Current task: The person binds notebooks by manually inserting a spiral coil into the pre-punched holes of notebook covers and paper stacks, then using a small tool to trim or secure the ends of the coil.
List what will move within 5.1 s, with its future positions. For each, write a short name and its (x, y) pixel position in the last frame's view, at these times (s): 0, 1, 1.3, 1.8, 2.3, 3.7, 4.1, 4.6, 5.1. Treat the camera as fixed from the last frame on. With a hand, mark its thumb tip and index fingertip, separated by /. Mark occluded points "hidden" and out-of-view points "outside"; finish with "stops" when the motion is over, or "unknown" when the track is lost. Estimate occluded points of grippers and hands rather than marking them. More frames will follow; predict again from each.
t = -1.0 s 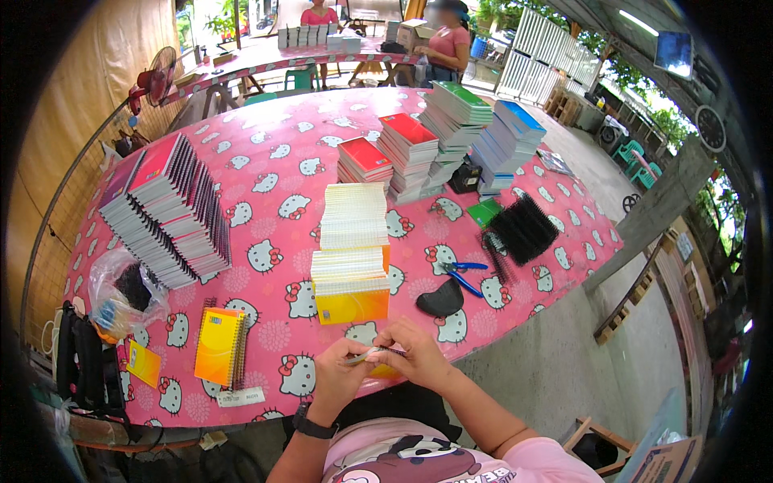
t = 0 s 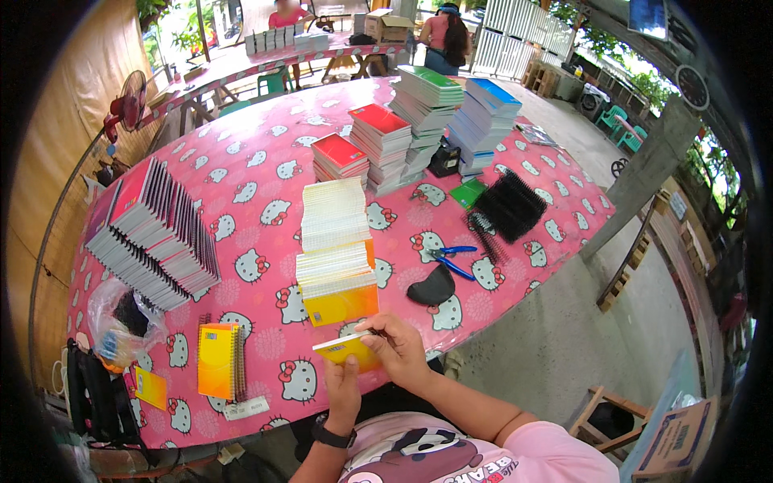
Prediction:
yellow spiral notebook: (350, 351) (201, 358) (206, 362) (216, 352) (218, 352) hidden hidden hidden hidden
stack of yellow spiral notebooks: (221, 360) (221, 360) (221, 360) (221, 360) (218, 365) (457, 338) (457, 336) (452, 333) (447, 322)
left hand: (350, 356)/(344, 339) (187, 374)/(182, 363) (200, 390)/(188, 387) (214, 349)/(198, 333) (246, 368)/(191, 338) (424, 361)/(440, 309) (436, 353)/(456, 309) (426, 348)/(450, 303) (418, 337)/(445, 301)
right hand: (363, 340)/(360, 328) (467, 295)/(466, 288) (466, 296)/(466, 290) (462, 302)/(461, 294) (462, 302)/(462, 292) (429, 372)/(466, 335) (433, 354)/(482, 328) (429, 352)/(471, 330) (425, 345)/(461, 325)

